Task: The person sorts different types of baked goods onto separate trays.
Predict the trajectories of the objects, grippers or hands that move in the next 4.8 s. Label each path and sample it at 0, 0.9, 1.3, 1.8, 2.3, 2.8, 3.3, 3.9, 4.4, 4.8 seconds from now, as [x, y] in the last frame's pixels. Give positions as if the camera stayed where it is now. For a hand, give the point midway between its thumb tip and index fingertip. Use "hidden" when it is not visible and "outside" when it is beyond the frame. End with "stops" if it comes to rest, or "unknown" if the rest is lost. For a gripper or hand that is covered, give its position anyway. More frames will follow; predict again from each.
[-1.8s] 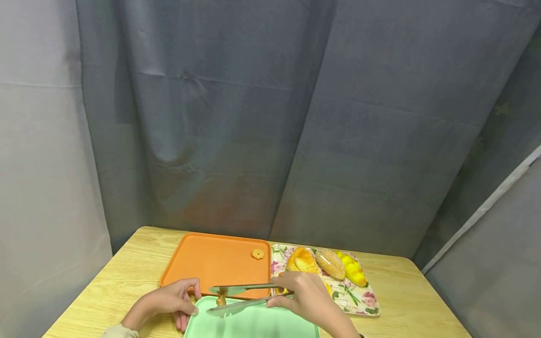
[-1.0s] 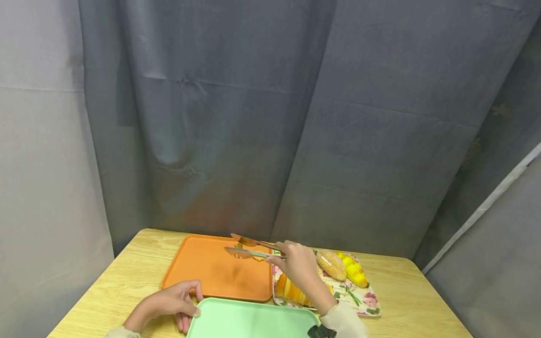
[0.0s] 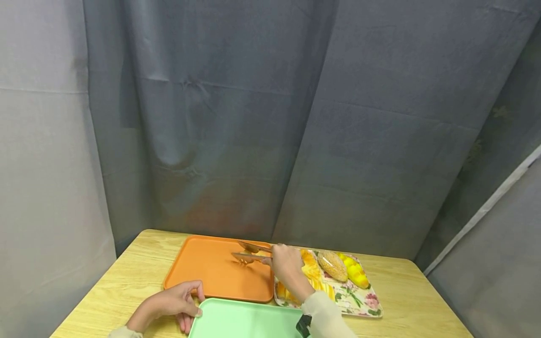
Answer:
metal tongs: [261, 254] [260, 260] [251, 286] [239, 328] outside [239, 335] outside [241, 335] [245, 321] [254, 281]
small pretzel-shaped cookie: hidden hidden hidden hidden hidden hidden hidden hidden [216, 335] [227, 283]
right hand: [277, 260] [274, 261] [272, 285] [259, 324] outside [255, 335] outside [260, 332] [268, 316] [277, 283]

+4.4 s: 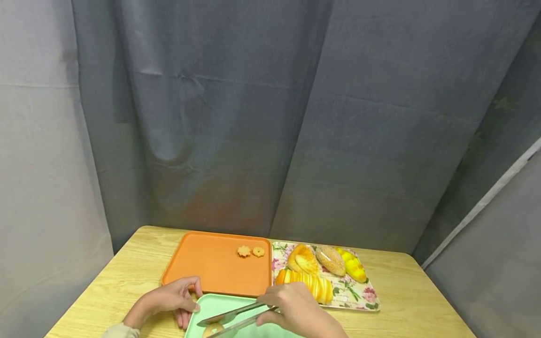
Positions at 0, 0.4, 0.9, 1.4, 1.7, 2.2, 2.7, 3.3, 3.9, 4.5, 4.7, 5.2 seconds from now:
metal tongs: [242, 316] [251, 277] [247, 244] [246, 244] [242, 247] [241, 251] [242, 252] [251, 259] [254, 286] [254, 321] [259, 329] [259, 330]
small pretzel-shaped cookie: [213, 330] [224, 279] [224, 242] [227, 242] [223, 249] [224, 253] stops
right hand: [266, 312] [274, 279] [265, 246] [261, 246] [257, 251] [256, 255] [257, 255] [267, 260] [279, 282] [275, 314] [273, 324] [265, 330]

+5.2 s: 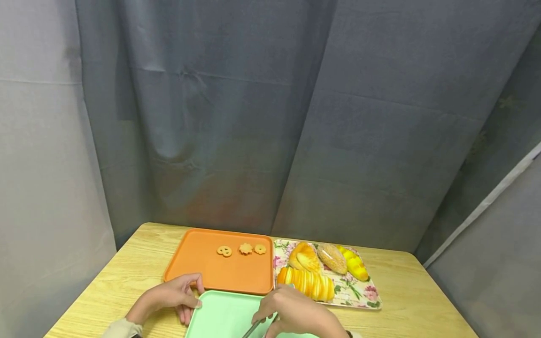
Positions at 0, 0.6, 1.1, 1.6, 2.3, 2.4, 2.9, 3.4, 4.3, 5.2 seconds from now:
metal tongs: [260, 328] [256, 325] [253, 323] [244, 301] [268, 249] [271, 246] [279, 250] [279, 257] [277, 265] [283, 256]
round pretzel-shaped cookie: hidden hidden hidden [215, 318] [240, 242] [243, 239] [253, 243] [256, 254] [255, 268] [255, 269]
right hand: [267, 327] [267, 323] [268, 317] [274, 291] [292, 253] [294, 253] [296, 253] [297, 260] [293, 264] [299, 259]

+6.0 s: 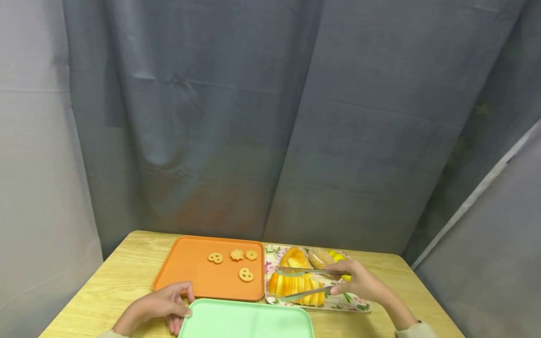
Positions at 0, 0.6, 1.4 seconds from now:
metal tongs: [312, 282] [348, 316] [353, 324]
right hand: [333, 278] [368, 306] [370, 318]

